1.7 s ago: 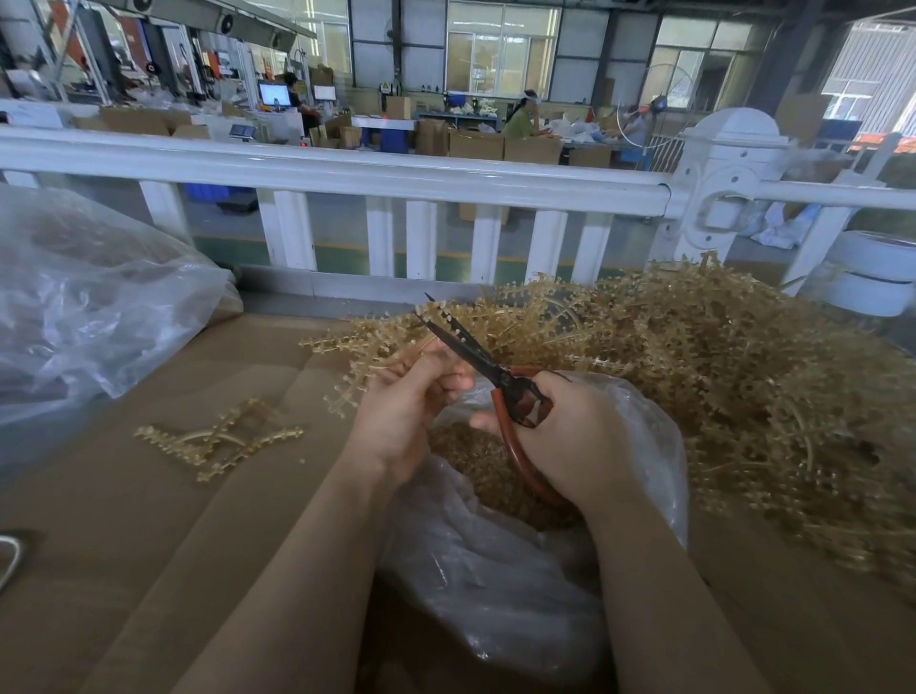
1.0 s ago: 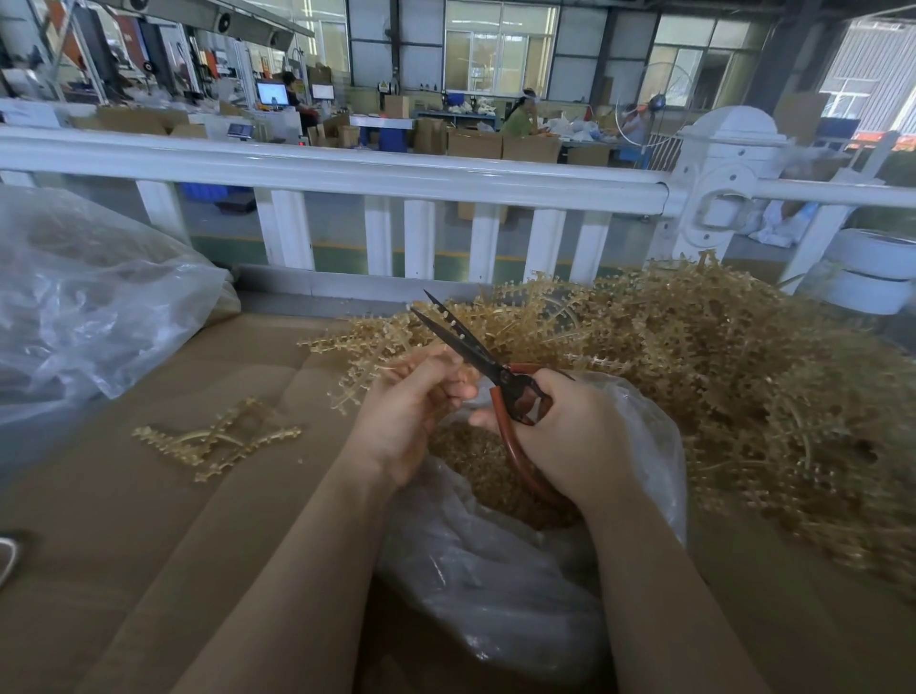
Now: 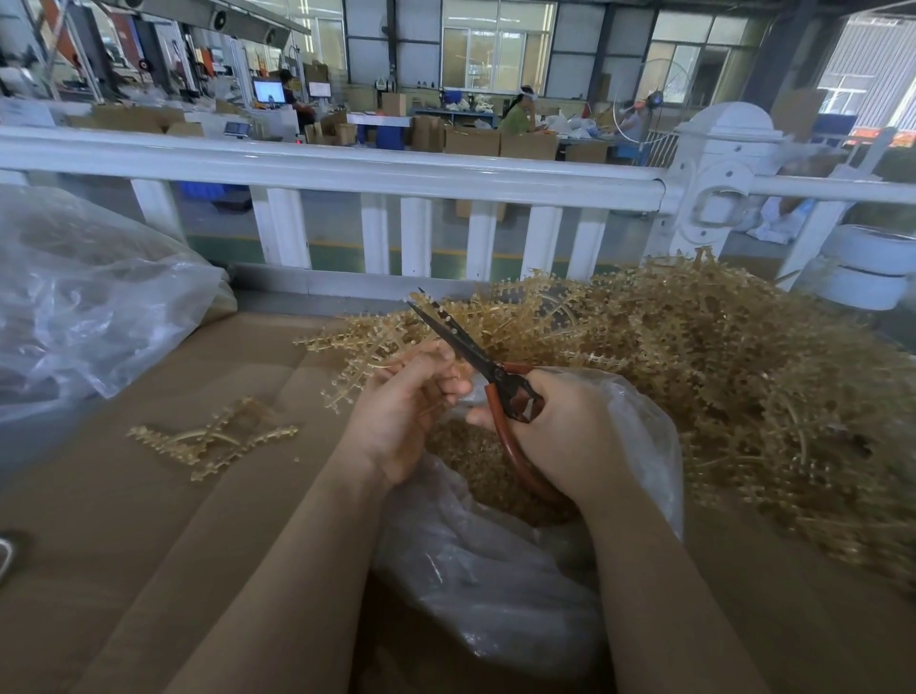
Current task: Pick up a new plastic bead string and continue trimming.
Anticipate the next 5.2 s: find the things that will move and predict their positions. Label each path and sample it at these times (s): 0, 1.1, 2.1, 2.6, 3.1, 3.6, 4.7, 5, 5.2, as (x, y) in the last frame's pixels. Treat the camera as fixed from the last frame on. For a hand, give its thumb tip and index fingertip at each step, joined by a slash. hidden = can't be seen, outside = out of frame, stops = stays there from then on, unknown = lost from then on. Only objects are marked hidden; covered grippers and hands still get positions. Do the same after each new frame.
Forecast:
red-handled scissors: (501, 379) (545, 345) (523, 354) (502, 376) (502, 380) stops
gold plastic bead string: (392, 358) (482, 345) (460, 383) (439, 383) stops
left hand: (455, 360)/(456, 364) (443, 334)/(394, 305) (472, 353)/(472, 364) (439, 351)/(443, 368) (447, 355)/(454, 367) (452, 357)/(459, 368) (435, 353)/(449, 355) (439, 360)/(452, 355) (432, 354)/(446, 352)
right hand: (471, 412)/(494, 404) (513, 365)/(514, 384) (492, 373)/(495, 389) (461, 411)/(502, 391) (465, 411)/(503, 393) (469, 410)/(501, 390) (463, 417)/(490, 388) stops

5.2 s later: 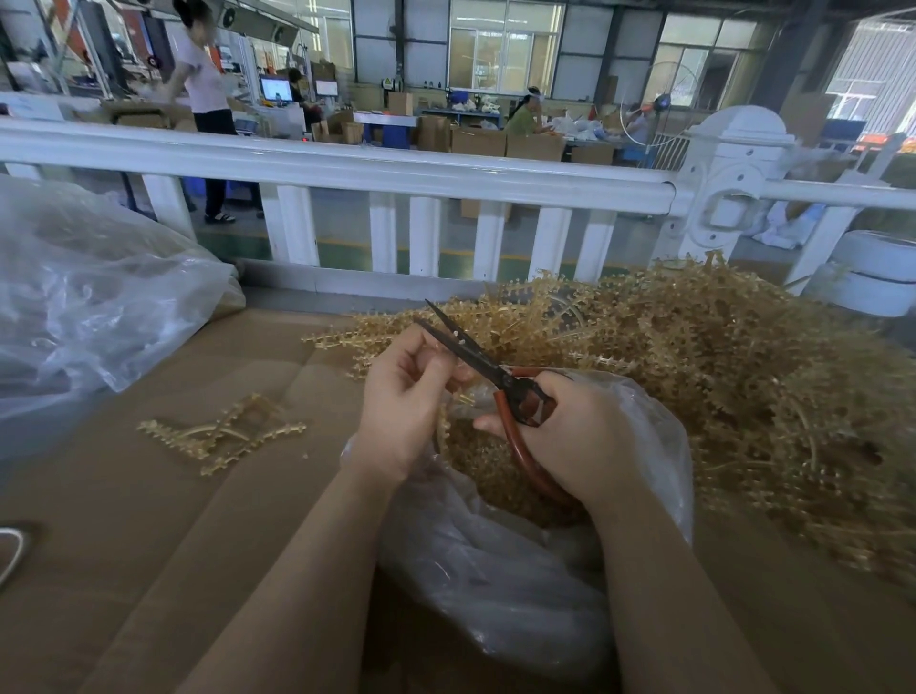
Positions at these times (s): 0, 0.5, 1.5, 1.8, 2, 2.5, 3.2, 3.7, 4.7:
red-handled scissors: (511, 385) (510, 383) (516, 372) (516, 368) (524, 364) (574, 341) (556, 346) (500, 387) (509, 385)
gold plastic bead string: (445, 384) (445, 383) (441, 382) (453, 382) (464, 376) (478, 364) (461, 363) (417, 346) (416, 352)
left hand: (442, 354)/(456, 352) (443, 357)/(461, 348) (445, 348)/(456, 354) (460, 354)/(472, 361) (463, 344)/(479, 352) (497, 393)/(506, 391) (489, 380)/(491, 372) (449, 362)/(451, 360) (458, 368)/(457, 355)
right hand: (472, 418)/(493, 387) (468, 420)/(491, 389) (481, 397)/(494, 391) (488, 389)/(492, 402) (492, 387)/(492, 405) (532, 360)/(537, 390) (509, 354)/(516, 377) (468, 415)/(493, 392) (476, 412)/(516, 406)

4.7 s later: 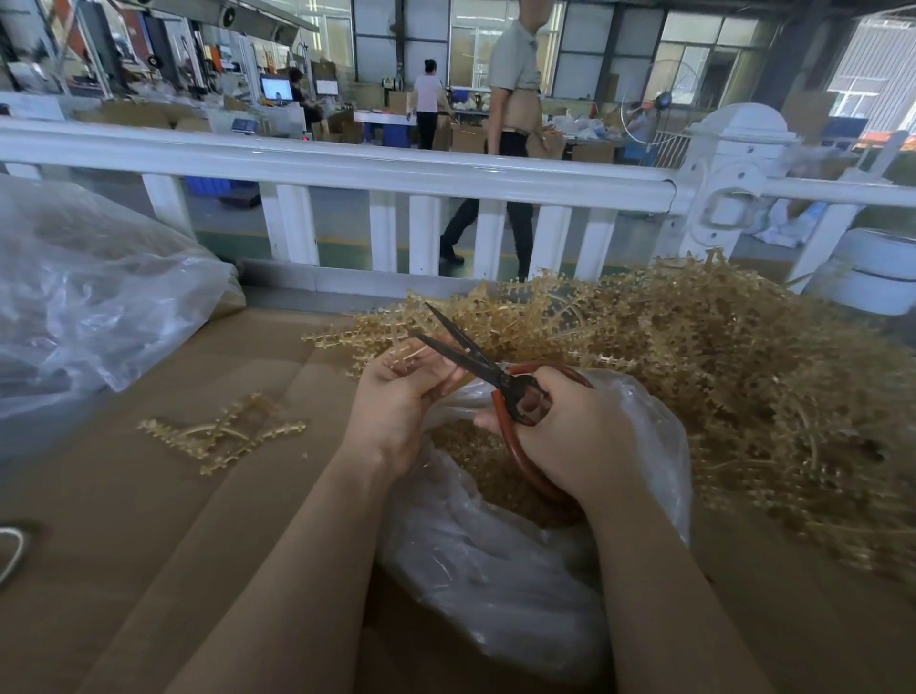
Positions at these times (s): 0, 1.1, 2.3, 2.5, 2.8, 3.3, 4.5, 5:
gold plastic bead string: (415, 351) (423, 351) (411, 343) (394, 339) (431, 349) (430, 349) (439, 356) (439, 357)
left hand: (457, 367)/(456, 354) (450, 363)/(459, 371) (433, 367)/(439, 354) (420, 364)/(423, 349) (451, 366)/(449, 349) (444, 347)/(444, 349) (458, 363)/(458, 364) (459, 357)/(456, 359)
right hand: (475, 410)/(515, 404) (478, 409)/(518, 404) (473, 415)/(510, 422) (476, 413)/(506, 421) (480, 409)/(503, 411) (483, 399)/(505, 396) (481, 401)/(525, 412) (480, 397)/(518, 405)

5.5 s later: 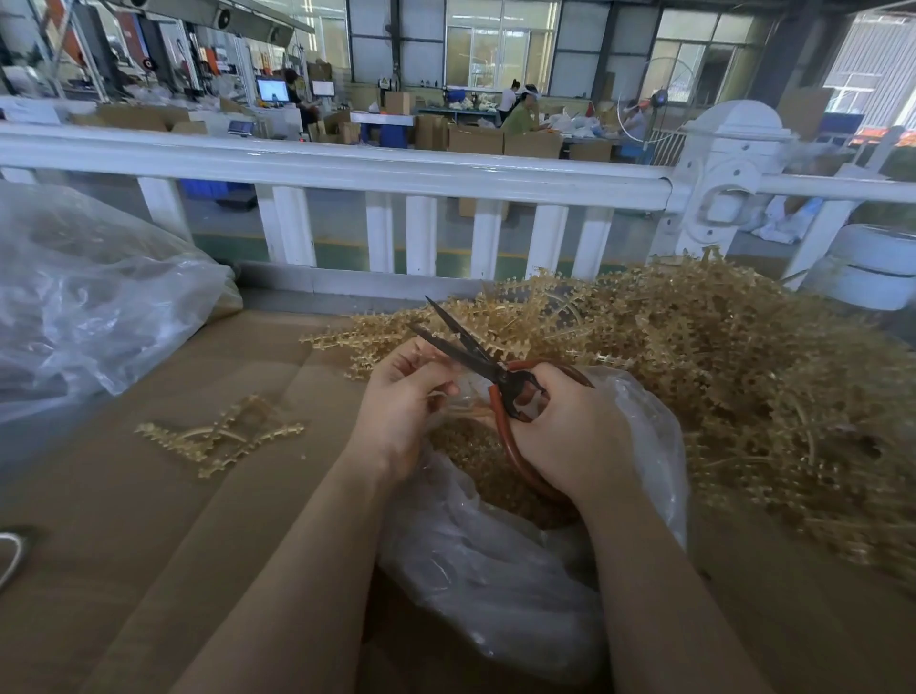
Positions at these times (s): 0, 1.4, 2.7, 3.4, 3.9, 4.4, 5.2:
red-handled scissors: (505, 379) (506, 378) (518, 363) (555, 344) (504, 374) (509, 367) (498, 378)
gold plastic bead string: (447, 372) (455, 375) (464, 350) (494, 344) (391, 290) (416, 312) (407, 319)
left hand: (456, 374)/(455, 364) (447, 355)/(464, 357) (461, 349)/(465, 354) (493, 383)/(485, 398) (396, 328)/(403, 333) (434, 340)/(441, 346) (438, 346)/(444, 334)
right hand: (490, 390)/(518, 407) (497, 385)/(528, 408) (480, 375)/(481, 392) (517, 363)/(518, 376) (471, 402)/(490, 405) (471, 392)/(506, 393) (468, 405)/(508, 399)

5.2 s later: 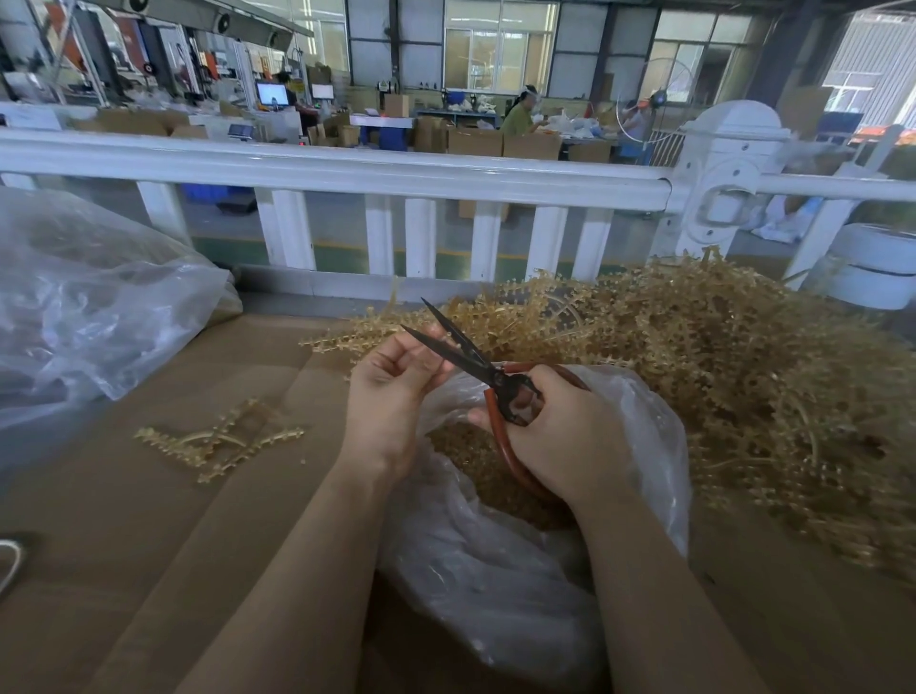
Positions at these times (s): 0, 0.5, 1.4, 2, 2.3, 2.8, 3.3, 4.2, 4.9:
red-handled scissors: (499, 381) (498, 382) (502, 382) (502, 380) (503, 380) (503, 382) (503, 382) (505, 379) (511, 359)
gold plastic bead string: (408, 322) (408, 318) (407, 301) (417, 300) (425, 294) (435, 301) (427, 294) (443, 292) (481, 348)
left hand: (439, 348)/(444, 337) (439, 351)/(440, 345) (440, 354)/(444, 362) (445, 362)/(450, 369) (446, 359)/(448, 366) (443, 361)/(460, 358) (444, 362)/(457, 361) (438, 345)/(447, 356) (478, 371)/(487, 372)
right hand: (470, 408)/(509, 401) (466, 410)/(510, 410) (469, 407)/(512, 405) (467, 405)/(523, 414) (470, 407)/(526, 419) (467, 411)/(504, 396) (469, 408)/(511, 409) (479, 409)/(516, 414) (482, 380)/(492, 391)

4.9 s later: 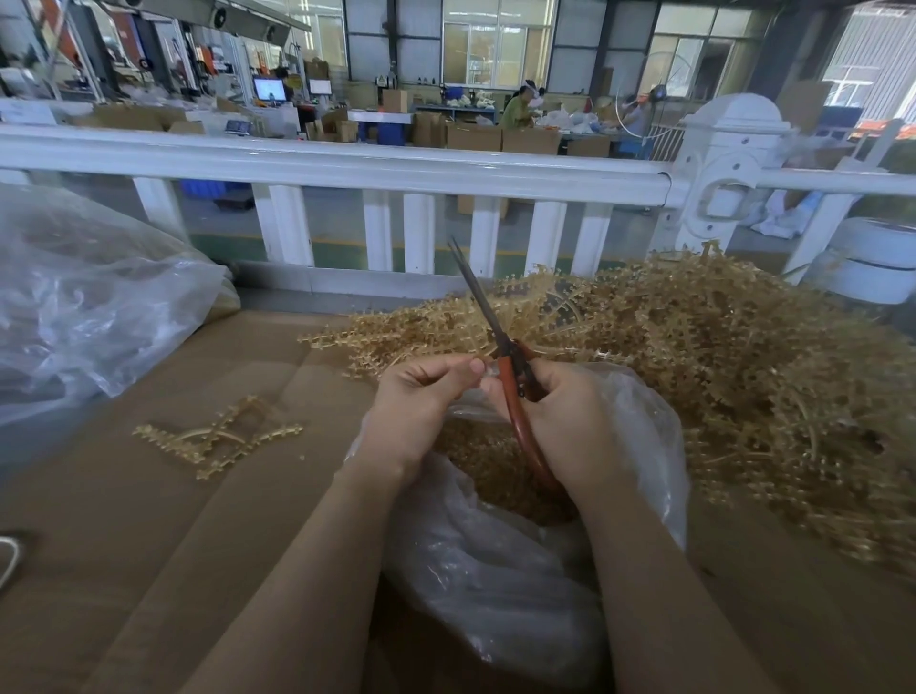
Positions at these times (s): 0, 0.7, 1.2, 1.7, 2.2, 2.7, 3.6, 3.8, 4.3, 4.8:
red-handled scissors: (510, 355) (506, 370) (500, 376) (500, 376) (500, 376) (505, 373) (506, 375) (503, 377) (506, 377) (511, 370)
gold plastic bead string: (479, 343) (476, 311) (436, 308) (435, 301) (432, 299) (441, 294) (440, 298) (440, 299) (472, 320) (465, 337)
left hand: (476, 366)/(486, 368) (439, 346)/(441, 354) (439, 356)/(447, 364) (443, 355)/(449, 356) (446, 351)/(449, 354) (453, 356)/(454, 363) (431, 339)/(436, 340) (435, 346)/(432, 348) (443, 351)/(447, 354) (432, 344)/(444, 352)
right hand: (480, 376)/(490, 387) (469, 399)/(503, 398) (464, 408)/(503, 393) (465, 404)/(508, 401) (463, 407)/(504, 401) (469, 401)/(512, 397) (469, 406)/(515, 399) (467, 409)/(507, 395) (465, 415)/(519, 407) (474, 402)/(519, 393)

